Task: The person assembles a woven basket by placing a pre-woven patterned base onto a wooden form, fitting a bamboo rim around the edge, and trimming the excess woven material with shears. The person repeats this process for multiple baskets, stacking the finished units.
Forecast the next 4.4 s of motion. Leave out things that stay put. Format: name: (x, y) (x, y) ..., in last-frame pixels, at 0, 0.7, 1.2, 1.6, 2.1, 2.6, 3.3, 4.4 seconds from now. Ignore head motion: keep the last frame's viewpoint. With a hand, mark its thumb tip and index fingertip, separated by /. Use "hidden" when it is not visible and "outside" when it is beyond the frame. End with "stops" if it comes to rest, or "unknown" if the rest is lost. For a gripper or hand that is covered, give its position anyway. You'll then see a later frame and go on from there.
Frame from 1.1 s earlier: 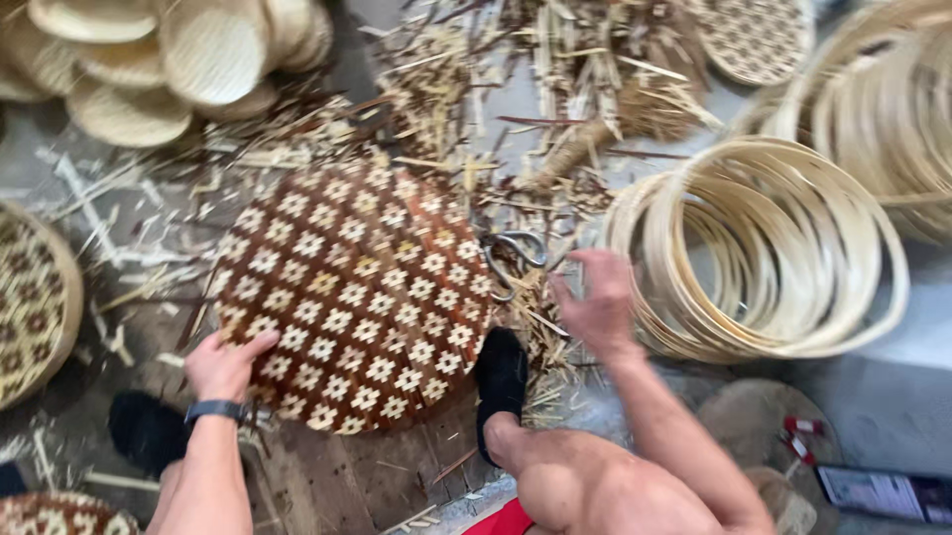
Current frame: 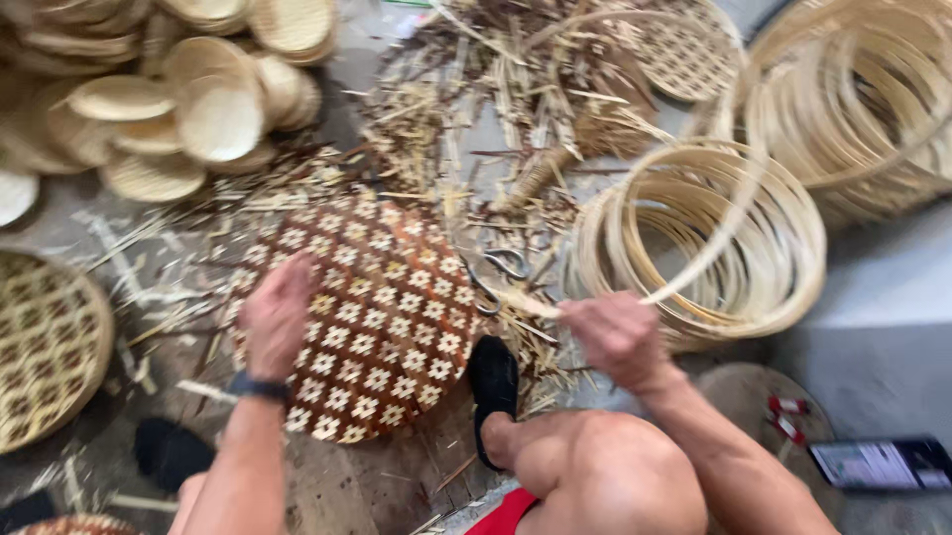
thin bamboo rim hoop: (613, 163) (418, 279) (440, 300) (446, 296) (462, 316) (447, 337) (423, 315) (439, 336)
left hand: (300, 264)/(304, 251) (286, 285)/(315, 303) (277, 291)/(303, 317) (301, 290)/(328, 315) (358, 321)/(382, 332) (361, 300)/(376, 320) (302, 318)/(332, 327) (375, 289)/(383, 325)
right hand: (569, 313)/(568, 310) (335, 265)/(337, 182) (326, 245)/(384, 225) (382, 200)/(444, 205) (406, 259)/(446, 237) (377, 295)/(417, 281) (435, 221)/(455, 234) (377, 301)/(418, 271)

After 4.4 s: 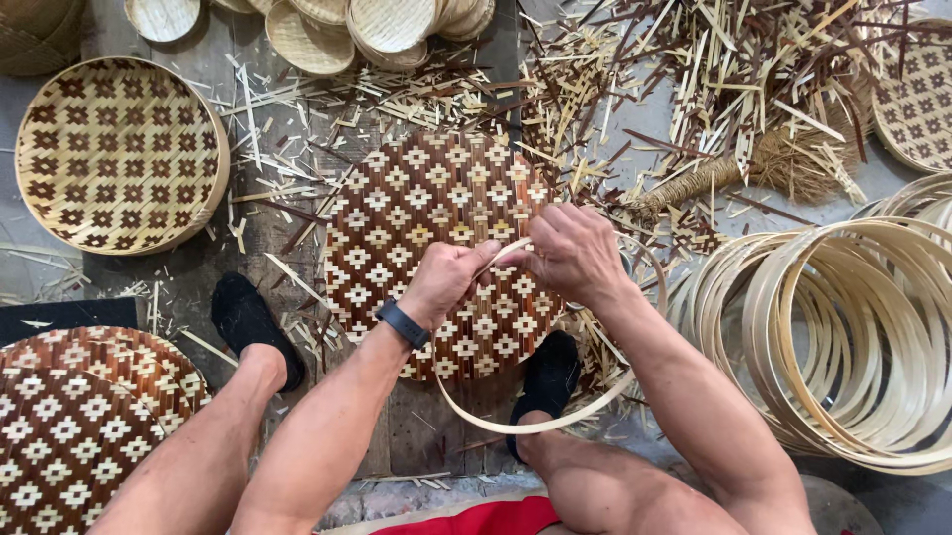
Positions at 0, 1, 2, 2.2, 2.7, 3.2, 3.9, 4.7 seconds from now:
thin bamboo rim hoop: (547, 330) (568, 299) (512, 227) (508, 232) (507, 282) (589, 146) (529, 331) (561, 274)
left hand: (492, 245)/(485, 284) (460, 221)/(469, 251) (371, 182)/(389, 215) (371, 188)/(389, 221) (391, 211)/(390, 243) (529, 258)/(545, 229) (450, 164)/(476, 243) (438, 174)/(452, 221)
right hand: (497, 264)/(546, 248) (576, 203)/(601, 217) (670, 209)/(619, 223) (646, 212)/(611, 225) (639, 207)/(639, 245) (645, 159)/(608, 159) (455, 253)/(510, 220) (574, 138)/(618, 171)

